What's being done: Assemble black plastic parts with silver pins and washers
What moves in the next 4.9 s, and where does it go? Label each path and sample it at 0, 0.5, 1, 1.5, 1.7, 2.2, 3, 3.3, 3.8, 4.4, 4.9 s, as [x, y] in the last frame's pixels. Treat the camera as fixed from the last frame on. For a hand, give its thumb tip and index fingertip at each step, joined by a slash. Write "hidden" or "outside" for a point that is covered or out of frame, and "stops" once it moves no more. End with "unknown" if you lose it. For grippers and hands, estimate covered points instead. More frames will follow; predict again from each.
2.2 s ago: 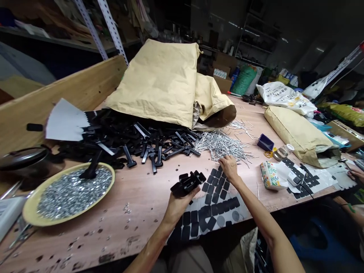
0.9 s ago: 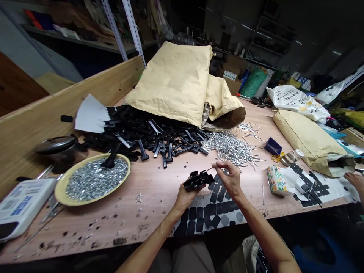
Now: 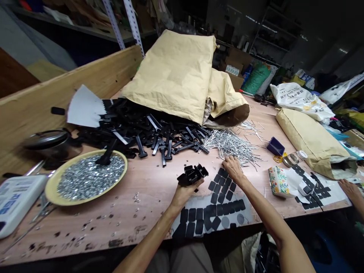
bunch of black plastic parts: [192, 175] [202, 181] [195, 178] [194, 176] [201, 175] [205, 176] [194, 170] [193, 169] [208, 176] [192, 167] [197, 161]
silver pin: hidden hidden hidden hidden [242, 164] [215, 178] hidden hidden hidden hidden hidden
silver pin: hidden hidden hidden hidden hidden hidden hidden [238, 167] [217, 169] hidden hidden
left hand: [204, 182]/[200, 179] [205, 184]/[203, 174] [203, 181]/[199, 172] [204, 180]/[199, 177] [203, 180]/[200, 172] [208, 182]/[206, 174] [206, 178]/[202, 171] [207, 175]/[205, 174] [206, 178]/[207, 174] [205, 173]/[202, 172] [202, 162]/[201, 162]
right hand: [225, 164]/[223, 167] [220, 157]/[223, 155] [230, 159]/[227, 158] [242, 168]/[242, 170] [242, 163]/[239, 164] [226, 173]/[218, 174] [245, 171]/[243, 174] [244, 170]/[240, 173] [220, 166]/[226, 160] [215, 163]/[213, 157] [201, 168]/[188, 164]

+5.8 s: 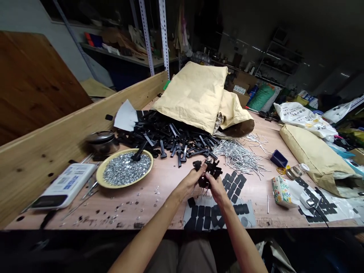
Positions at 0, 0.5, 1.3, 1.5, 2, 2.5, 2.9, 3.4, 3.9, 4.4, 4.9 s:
bunch of black plastic parts: [208, 171] [190, 166] stops
black plastic part with pin: hidden hidden [176, 189] [185, 216] [141, 205] [130, 200] [132, 201] [130, 201] [129, 202] [132, 203] [134, 204]
handful of silver washers: hidden hidden hidden hidden hidden hidden hidden [138, 160] [157, 169] [174, 177] [170, 181]
left hand: [209, 163]/[211, 160] [190, 162]/[191, 164] [174, 173]/[180, 181] [195, 222]/[194, 212] [149, 199]/[151, 204] [134, 194]/[140, 200] [137, 194]/[140, 202] [136, 194]/[138, 201] [135, 196]/[137, 203] [139, 198]/[138, 205] [140, 199]/[142, 202]
right hand: [205, 172]/[203, 177] [199, 174]/[199, 169] [192, 197]/[188, 199] [203, 204]/[201, 209] [156, 176]/[152, 174] [121, 172]/[121, 164] [125, 164]/[126, 166] [126, 151]/[127, 154] [146, 157]/[151, 161] [169, 173]/[171, 178] [168, 180]/[166, 178]

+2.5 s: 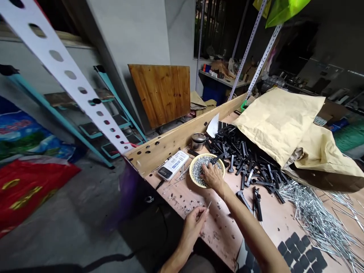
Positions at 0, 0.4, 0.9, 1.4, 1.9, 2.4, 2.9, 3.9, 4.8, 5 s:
black plastic part with pin: [204, 212] [203, 212] [202, 211] [202, 212] [204, 215] [205, 217] [206, 220] [238, 245] [251, 269] [250, 272]
handful of silver washers: hidden hidden [213, 171] [225, 189] [231, 203] [228, 206] [232, 209] stops
left hand: [210, 210]/[208, 215] [210, 209]/[206, 216] [210, 209]/[206, 215] [210, 211]/[205, 216] [212, 216]/[205, 218] [213, 217]/[208, 217] [215, 221]/[210, 219] [246, 253]/[244, 242] outside/[256, 268] outside
right hand: [200, 176]/[201, 168] [204, 170]/[203, 171] [211, 162]/[211, 164] [223, 174]/[226, 180] [231, 198]/[230, 203] [230, 206]/[228, 202] [240, 214]/[231, 211] [251, 234]/[249, 233] [261, 267]/[254, 258] outside/[256, 271]

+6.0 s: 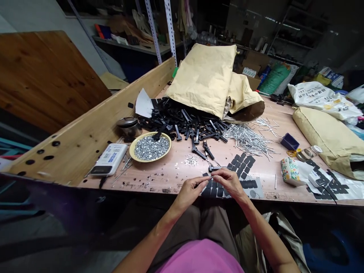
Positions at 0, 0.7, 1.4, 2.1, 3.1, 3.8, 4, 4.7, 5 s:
black plastic part with pin: [206, 178] [209, 181] [215, 187] hidden hidden hidden hidden hidden hidden
black plastic part with pin: [216, 168] [216, 168] [216, 168] [221, 168] [223, 163] [223, 177] [222, 175] [215, 175] [212, 180]
left hand: [208, 181]/[213, 178] [207, 184]/[214, 179] [217, 175]/[215, 173] [226, 170]/[227, 170] [228, 160]/[228, 163] [233, 174]/[226, 178] [230, 175]/[225, 179] [224, 174]/[219, 178] [222, 179]/[218, 179]
right hand: [212, 176]/[209, 175] [214, 178]/[215, 182] [216, 179]/[211, 179] [249, 160]/[247, 161] [241, 168]/[240, 172] [251, 168]/[248, 172] [248, 167]/[245, 171] [242, 170]/[241, 174] [288, 201]/[283, 201]

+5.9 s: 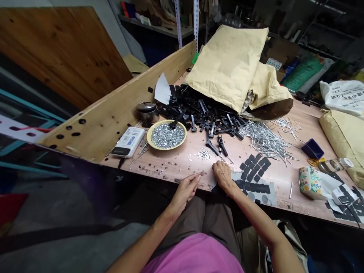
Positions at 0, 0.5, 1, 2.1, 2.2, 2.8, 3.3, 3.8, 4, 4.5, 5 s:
black plastic part with pin: [198, 176] [206, 177] [209, 179] [224, 186] [230, 185] hidden hidden hidden hidden hidden hidden
black plastic part with pin: [224, 149] [224, 149] [224, 149] [224, 149] [224, 149] [225, 154] [234, 154] [243, 162] [243, 161] [233, 168] [213, 177]
left hand: [204, 176]/[206, 174] [212, 176]/[214, 175] [210, 181]/[215, 177] [231, 169]/[229, 167] [234, 168]/[233, 168] [227, 158]/[232, 160] [236, 158]/[242, 160] [245, 163]/[252, 161] [244, 163]/[251, 161] [239, 168]/[238, 168] [220, 176]/[219, 174]
right hand: [216, 167]/[213, 169] [212, 170]/[210, 174] [215, 175]/[214, 177] [226, 177]/[221, 177] [230, 175]/[226, 175] [265, 164]/[261, 163] [253, 175]/[248, 176] [256, 171]/[251, 173] [252, 172]/[251, 175] [264, 179]/[262, 181] [239, 173]/[235, 175]

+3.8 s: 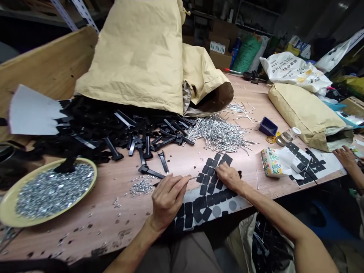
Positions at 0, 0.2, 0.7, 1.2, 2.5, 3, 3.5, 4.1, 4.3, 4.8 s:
black plastic part with pin: [180, 182] [179, 182] [167, 197] [145, 221] [118, 229] [127, 231] [136, 229] [149, 227] [152, 228] [155, 231]
left hand: [184, 181]/[192, 176] [183, 182]/[190, 176] [177, 193]/[180, 190] [154, 215]/[164, 204] [118, 236]/[146, 208] [132, 235]/[147, 217] [142, 229]/[155, 215] [153, 229]/[166, 215] [157, 229]/[171, 220] [162, 234]/[176, 219]
right hand: [216, 172]/[214, 176] [214, 175]/[214, 178] [227, 179]/[226, 182] [185, 195]/[184, 196] [122, 222]/[133, 214] [134, 225]/[140, 222] [141, 224]/[147, 222] [156, 223]/[156, 222] [160, 224]/[161, 224] [163, 227]/[165, 226]

